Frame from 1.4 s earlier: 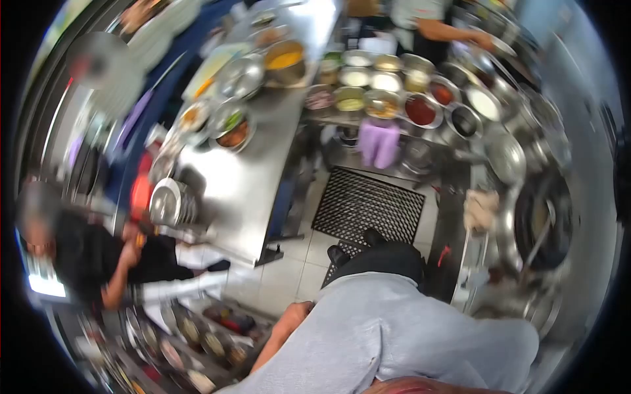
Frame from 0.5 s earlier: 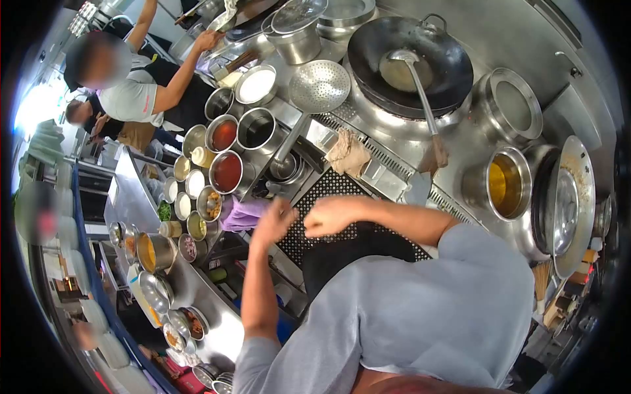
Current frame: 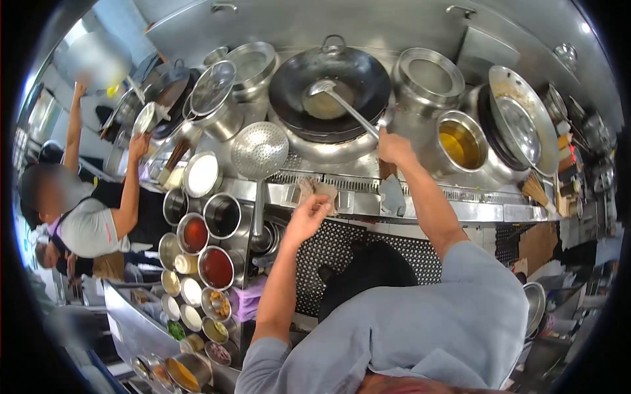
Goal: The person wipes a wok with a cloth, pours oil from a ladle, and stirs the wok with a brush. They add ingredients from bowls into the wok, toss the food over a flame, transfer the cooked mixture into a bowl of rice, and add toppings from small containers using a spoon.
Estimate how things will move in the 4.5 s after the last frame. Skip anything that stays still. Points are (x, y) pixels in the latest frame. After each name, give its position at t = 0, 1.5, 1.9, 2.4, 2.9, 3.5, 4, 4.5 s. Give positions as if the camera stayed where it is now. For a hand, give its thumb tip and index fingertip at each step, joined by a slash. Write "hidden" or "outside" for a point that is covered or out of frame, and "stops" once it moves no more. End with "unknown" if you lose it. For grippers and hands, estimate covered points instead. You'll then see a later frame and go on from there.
long steel ladle: (350, 109) (363, 90) (449, 129) (441, 119) stops
beige cloth: (317, 194) (313, 191) (318, 193) (317, 194) (250, 157) (257, 212) (260, 200) (255, 194)
bamboo wok brush with gray-wrapped handle: (390, 187) (390, 187) (390, 187) (389, 175) (426, 112) (301, 105) (325, 54) (337, 69)
left hand: (328, 208)/(325, 200) (318, 208)/(311, 177) (325, 211)/(318, 183) (310, 200)/(303, 182) (224, 154)/(253, 132) (241, 210)/(261, 197) (249, 201)/(267, 191) (248, 194)/(254, 189)
right hand: (374, 142)/(381, 127) (407, 143)/(396, 139) (463, 198)/(471, 175) (380, 203)/(397, 184) (424, 143)/(427, 136) (313, 106)/(313, 98) (320, 75)/(327, 68) (342, 80)/(348, 77)

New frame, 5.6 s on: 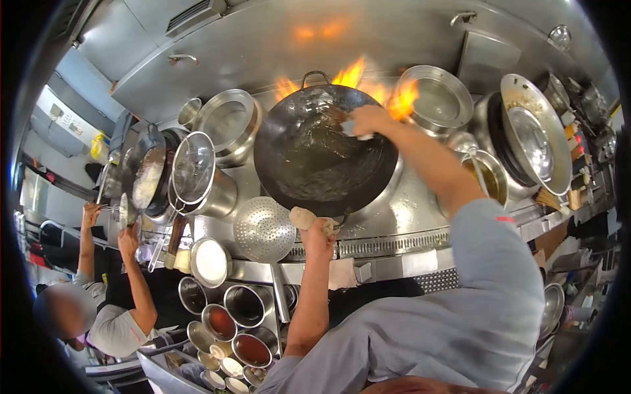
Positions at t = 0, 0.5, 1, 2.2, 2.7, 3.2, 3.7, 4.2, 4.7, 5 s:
black wok: (325, 150) (325, 151) (322, 161) (372, 148) (322, 169) (323, 155) (320, 155) (328, 154) stops
beige cloth: (310, 220) (294, 217) (285, 228) (335, 243) (283, 236) (296, 220) stops
bamboo wok brush with gray-wrapped handle: (343, 122) (364, 122) (342, 207) (380, 148) (425, 98) (304, 160) (338, 61) (375, 63) (383, 137) (305, 168)
left hand: (321, 217)/(318, 215) (307, 220)/(301, 216) (299, 231)/(292, 225) (349, 254)/(318, 231) (301, 243)/(280, 232) (314, 225)/(294, 220) (313, 222)/(296, 218) (311, 220)/(305, 215) (314, 221)/(309, 216) (316, 221)/(303, 216)
right hand: (359, 139)/(362, 131) (374, 138)/(375, 129) (362, 216)/(357, 198) (366, 201)/(370, 172) (435, 129)/(435, 101) (326, 179)/(320, 165) (339, 97)/(344, 82) (367, 107)/(372, 100) (387, 158)/(383, 147) (325, 188)/(319, 170)

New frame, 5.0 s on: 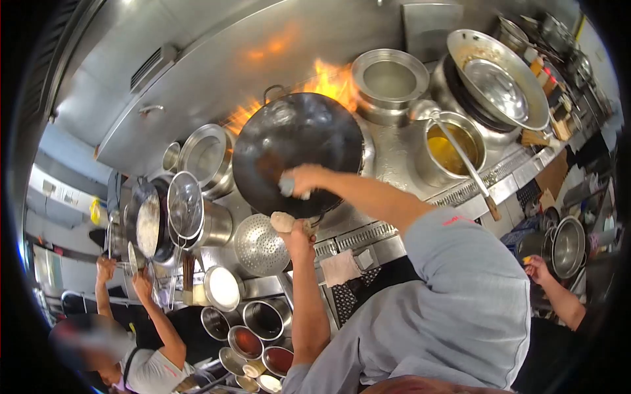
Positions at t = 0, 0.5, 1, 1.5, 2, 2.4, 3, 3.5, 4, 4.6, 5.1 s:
beige cloth: (286, 223) (288, 221) (289, 222) (291, 223) (316, 255) (362, 282) (397, 289) (417, 288) (363, 308) (304, 229) (305, 219)
bamboo wok brush with gray-wrapped handle: (279, 175) (259, 155) (332, 94) (338, 173) (396, 205) (399, 215) stops
left hand: (301, 221)/(290, 220) (302, 220)/(291, 221) (303, 219)/(293, 220) (301, 218)/(294, 218) (305, 249)/(314, 246) (331, 300)/(332, 271) (383, 298)/(372, 276) (413, 283)/(413, 270) (363, 303)/(373, 288) (292, 216)/(307, 218) (300, 210)/(307, 210)
right hand: (301, 189)/(293, 175) (276, 174)/(269, 152) (353, 116)/(348, 105) (353, 176)/(340, 162) (399, 233)/(405, 208) (368, 299)/(367, 268) (407, 303)/(403, 280) (421, 304)/(418, 288) (390, 318)/(373, 298) (416, 303)/(412, 291) (420, 298)/(416, 289)

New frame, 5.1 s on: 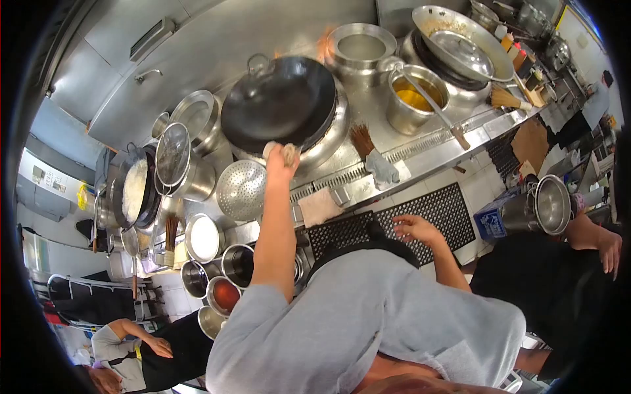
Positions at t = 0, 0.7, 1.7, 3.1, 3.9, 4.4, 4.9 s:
long steel ladle: (427, 98) (427, 98) (427, 98) (427, 98) (427, 98) (423, 99) (438, 107)
beige cloth: (282, 153) (277, 151) (272, 158) (272, 152) (272, 151) (274, 162) (372, 225)
left hand: (278, 144)/(284, 144) (278, 142)/(281, 143) (272, 150)/(274, 149) (273, 145)/(279, 146) (274, 143)/(279, 145) (266, 153)/(277, 153) (370, 220)/(375, 221)
right hand: (399, 230)/(395, 223) (404, 232)/(401, 226) (397, 228)/(393, 223) (395, 225)/(391, 220) (392, 228)/(387, 222) (454, 129)/(459, 115) (453, 151)/(455, 149)

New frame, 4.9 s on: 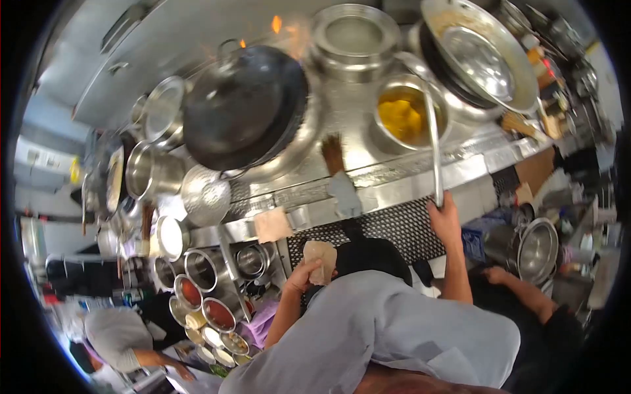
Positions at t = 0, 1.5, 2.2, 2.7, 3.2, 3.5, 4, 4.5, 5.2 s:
long steel ladle: (433, 128) (298, 127) (167, 229) (196, 189) (229, 151) (239, 146) (267, 123) (252, 114) (144, 236)
beige cloth: (319, 261) (305, 299) outside outside (205, 343) (174, 135) (173, 128) (225, 329) outside
small steel bowl: hidden hidden outside outside (166, 319) (197, 116) (190, 104) (184, 312) outside
left hand: (315, 260)/(326, 253) (298, 298)/(304, 287) outside outside (182, 337)/(176, 330) (194, 133)/(187, 126) (195, 125)/(189, 118) (200, 328)/(197, 319) outside
right hand: (429, 202)/(434, 199) (337, 197)/(336, 189) (165, 285)/(178, 279) (188, 296)/(190, 303) (263, 231)/(259, 214) (255, 202)/(252, 194) (315, 178)/(316, 162) (283, 170)/(282, 162) (166, 285)/(171, 289)

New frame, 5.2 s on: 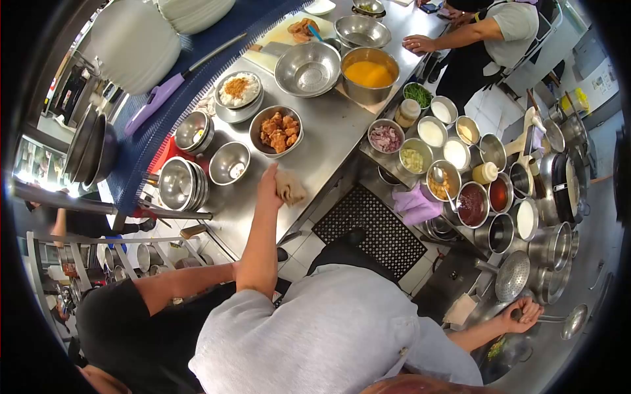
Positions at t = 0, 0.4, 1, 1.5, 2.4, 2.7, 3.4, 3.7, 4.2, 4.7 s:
long steel ladle: (552, 319) (538, 334) (505, 366) (495, 378) (545, 271) (524, 211) (468, 174) (458, 158) (505, 219) (503, 236)
beige cloth: (290, 186) (269, 173) (516, 309) (554, 329) (286, 247) (288, 235) (316, 237) (317, 234) (326, 236) (397, 202)
medium steel bowl: (276, 131) (275, 129) (542, 314) (542, 354) (260, 209) (240, 201) stops
left hand: (274, 164)/(279, 166) (263, 146)/(265, 147) (533, 308)/(540, 294) (540, 341)/(545, 341) (270, 233)/(273, 229) (265, 222)/(277, 217) (293, 217)/(329, 218) (296, 216)/(331, 214) (306, 217)/(342, 221) (385, 182)/(411, 194)
right hand: (541, 312)/(537, 314) (514, 332)/(519, 327) (476, 368)/(479, 364) (461, 386)/(463, 386) (508, 295)/(511, 296) (475, 264)/(478, 260) (442, 233)/(441, 228) (441, 225)/(439, 219) (467, 265)/(468, 262) (468, 271)/(469, 270)

